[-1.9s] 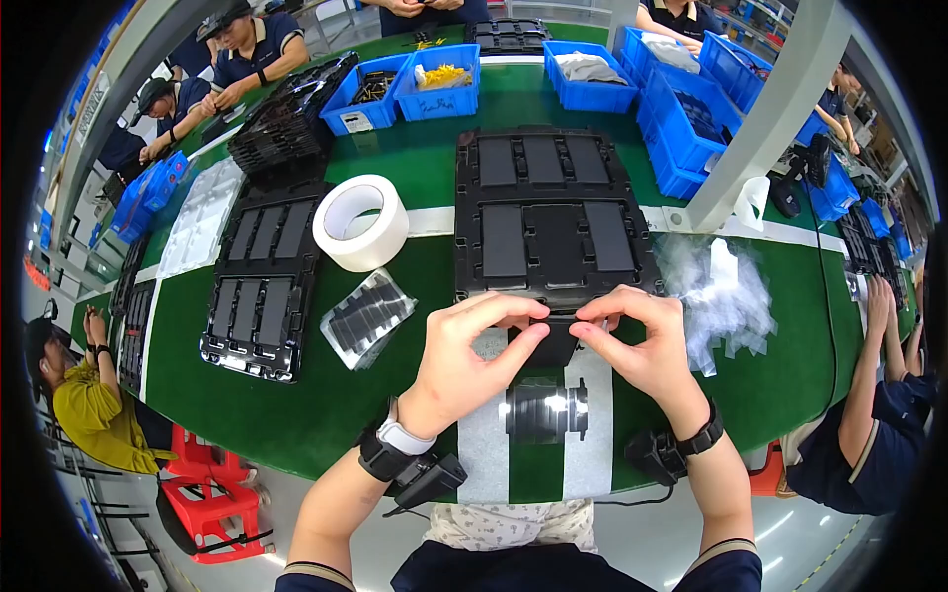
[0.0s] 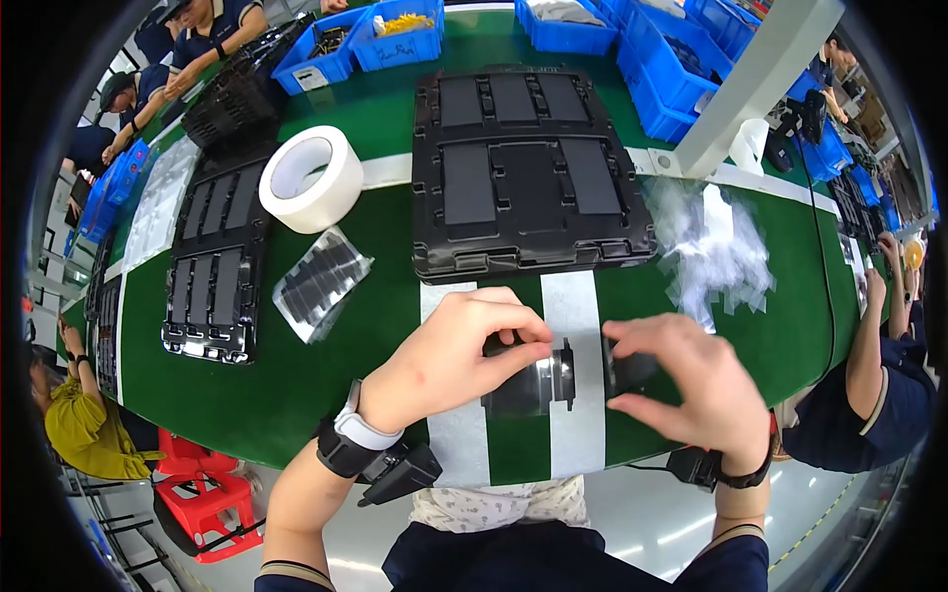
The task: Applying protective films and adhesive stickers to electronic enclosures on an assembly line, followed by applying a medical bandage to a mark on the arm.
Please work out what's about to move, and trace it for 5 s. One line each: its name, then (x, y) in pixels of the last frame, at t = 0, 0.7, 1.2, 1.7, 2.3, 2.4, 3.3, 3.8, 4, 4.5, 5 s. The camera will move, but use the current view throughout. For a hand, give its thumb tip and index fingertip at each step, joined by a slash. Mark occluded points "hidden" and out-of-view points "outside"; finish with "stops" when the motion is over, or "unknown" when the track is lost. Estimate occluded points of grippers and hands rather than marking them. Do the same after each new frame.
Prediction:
black rectangular battery pack: (637, 371) (618, 389) (614, 394) (615, 395) (614, 394) (614, 393) (517, 300) (512, 301) (529, 329) (530, 321) (541, 297)
clear film sheet with black stickers: (529, 383) (535, 407) (535, 410) (535, 411) (535, 411) (536, 411) (515, 236) (496, 214) (523, 241) (529, 243) (546, 259)
left hand: (541, 351)/(551, 335) (551, 399)/(558, 369) (552, 402)/(557, 372) (551, 401)/(558, 371) (550, 400)/(559, 372) (550, 399)/(558, 371) (517, 282)/(520, 258) (508, 279)/(504, 253) (527, 305)/(528, 276) (529, 305)/(529, 274) (512, 295)/(506, 277)
right hand: (624, 401)/(624, 350) (608, 421)/(600, 392) (607, 425)/(599, 397) (608, 427)/(598, 397) (608, 424)/(599, 394) (608, 424)/(599, 394) (542, 292)/(539, 271) (551, 292)/(541, 259) (571, 280)/(555, 282) (528, 321)/(524, 308) (534, 313)/(529, 288)

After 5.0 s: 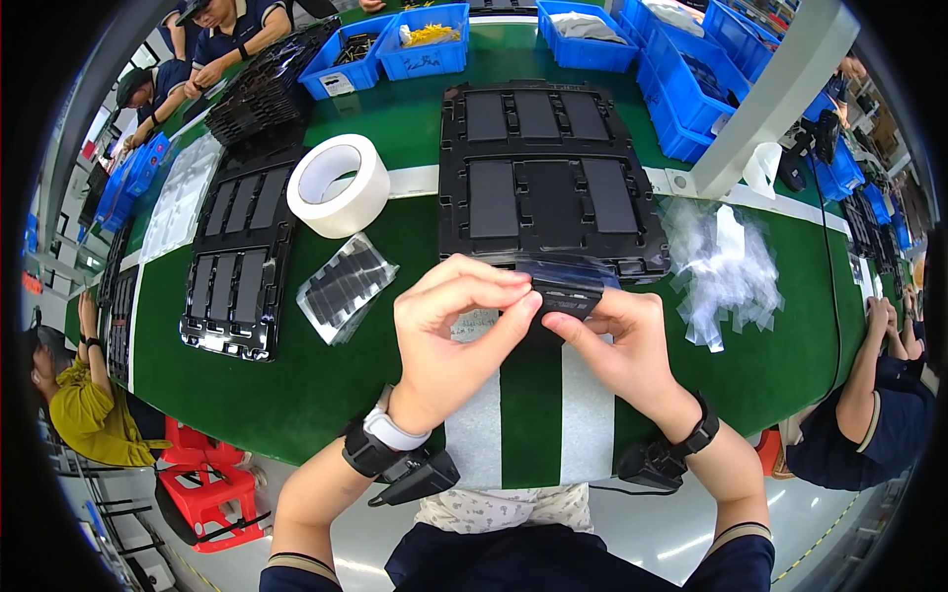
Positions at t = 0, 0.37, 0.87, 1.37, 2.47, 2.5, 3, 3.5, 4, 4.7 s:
black rectangular battery pack: (558, 308) (551, 323) (549, 315) (516, 307) (545, 310) (545, 311) (546, 327) (547, 346) (551, 302) (613, 191)
clear film sheet with black stickers: (564, 272) (565, 272) (568, 265) (605, 208) (563, 224) stops
left hand: (531, 306)/(527, 288) (531, 311)/(532, 290) (534, 302)/(531, 292) (518, 283)/(515, 275) (547, 313)/(557, 308) (547, 312)/(557, 305) (545, 328)/(545, 333) (552, 332)/(551, 366) (543, 312)/(562, 313) (534, 283)/(546, 239)
right hand: (551, 323)/(547, 299) (550, 329)/(542, 306) (543, 328)/(536, 306) (604, 264)/(593, 265) (586, 318)/(582, 275) (589, 317)/(584, 275) (579, 306)/(590, 311) (576, 323)/(568, 295) (571, 308)/(575, 238) (621, 156)/(617, 132)

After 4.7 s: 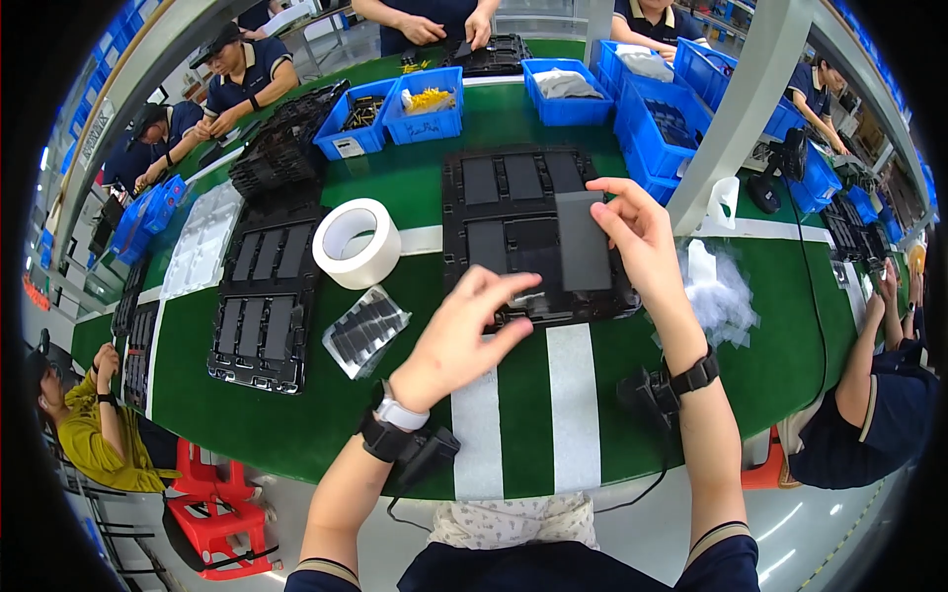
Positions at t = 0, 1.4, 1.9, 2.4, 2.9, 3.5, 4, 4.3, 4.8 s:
black rectangular battery pack: (584, 241) (534, 249) stops
clear film sheet with black stickers: (533, 268) (553, 408) (528, 396) (514, 361) stops
left hand: (523, 323)/(531, 286) (539, 395)/(541, 382) (530, 379)/(534, 357) (531, 402)/(487, 399) (531, 399)/(490, 410) (524, 394)/(480, 417) (527, 392)/(491, 408) (521, 390)/(523, 386) (523, 384)/(501, 389)
right hand: (590, 211)/(586, 190) (564, 265)/(571, 240) (559, 352)/(556, 313) (549, 377)/(562, 333) (540, 379)/(554, 347) (530, 374)/(533, 333) (530, 374)/(530, 335) (524, 374)/(527, 334) (530, 368)/(531, 332)

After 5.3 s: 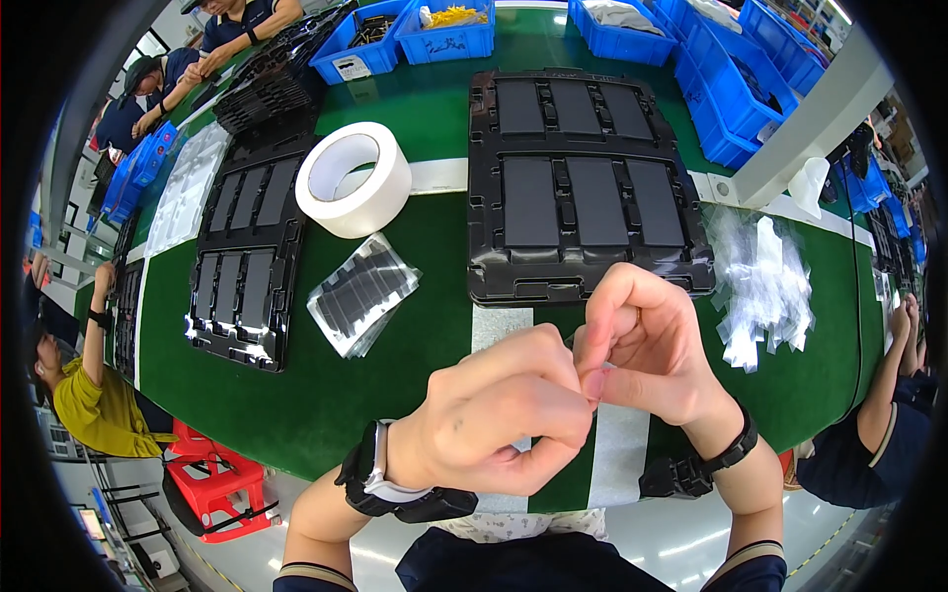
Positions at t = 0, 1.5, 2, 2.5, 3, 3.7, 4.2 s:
left hand: (576, 404)/(546, 438) (589, 419)/(547, 424) (584, 404)/(557, 378) (581, 426)/(561, 394) (585, 437)/(566, 398) (574, 453)/(559, 379) (559, 436)/(513, 338)
right hand: (584, 389)/(597, 336) (601, 347)/(611, 315) (621, 304)/(622, 271) (605, 315)/(619, 282) (583, 319)/(607, 282) (582, 324)/(603, 288) (587, 322)/(598, 296)

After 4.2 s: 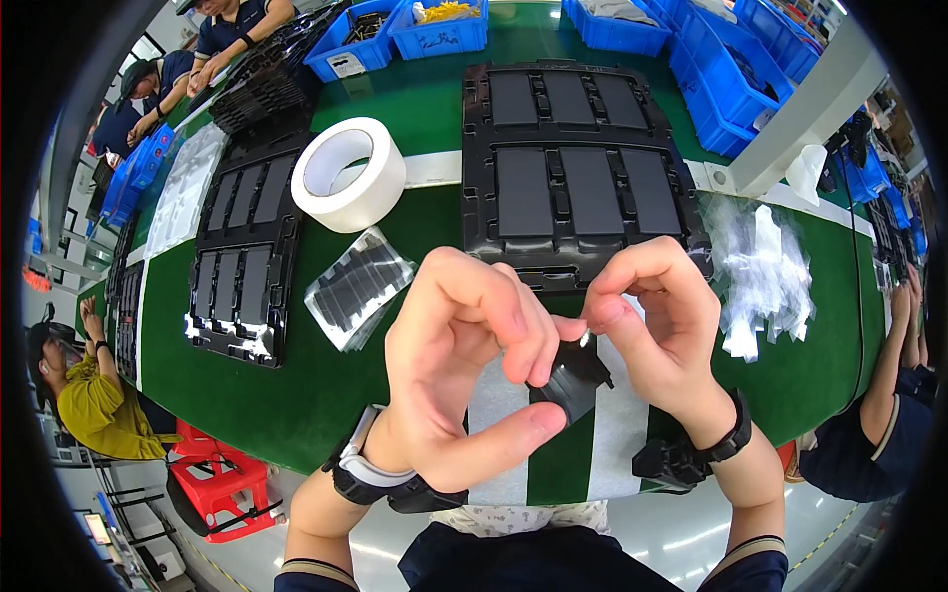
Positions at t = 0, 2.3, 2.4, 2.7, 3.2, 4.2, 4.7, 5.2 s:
right hand: (582, 311)/(593, 284) (595, 317)/(581, 332) (594, 314)/(579, 330) (592, 318)/(578, 332) (592, 320)/(579, 334) (611, 281)/(563, 271) (605, 308)/(558, 279) (601, 351)/(561, 294)

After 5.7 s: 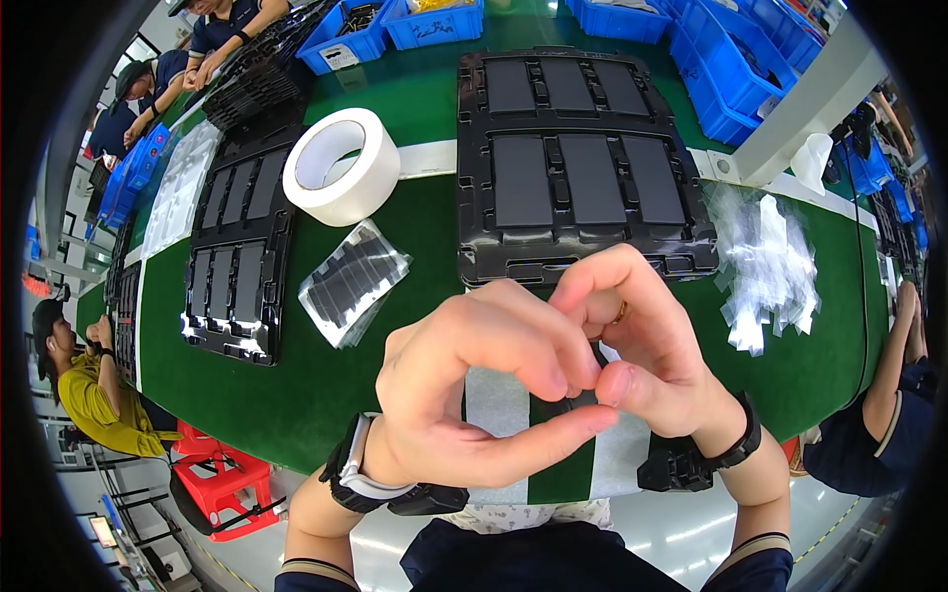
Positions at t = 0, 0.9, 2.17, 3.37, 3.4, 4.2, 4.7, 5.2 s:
left hand: (589, 417)/(542, 376) (595, 434)/(572, 424) (564, 369)/(559, 347) (568, 372)/(553, 348) (568, 372)/(554, 348) (563, 380)/(563, 356) (575, 394)/(565, 372) (571, 383)/(559, 369)
right hand: (583, 389)/(557, 292) (605, 434)/(512, 281) (568, 340)/(565, 244) (574, 339)/(576, 241) (573, 339)/(577, 243) (575, 348)/(571, 252) (580, 355)/(577, 250) (580, 346)/(577, 250)

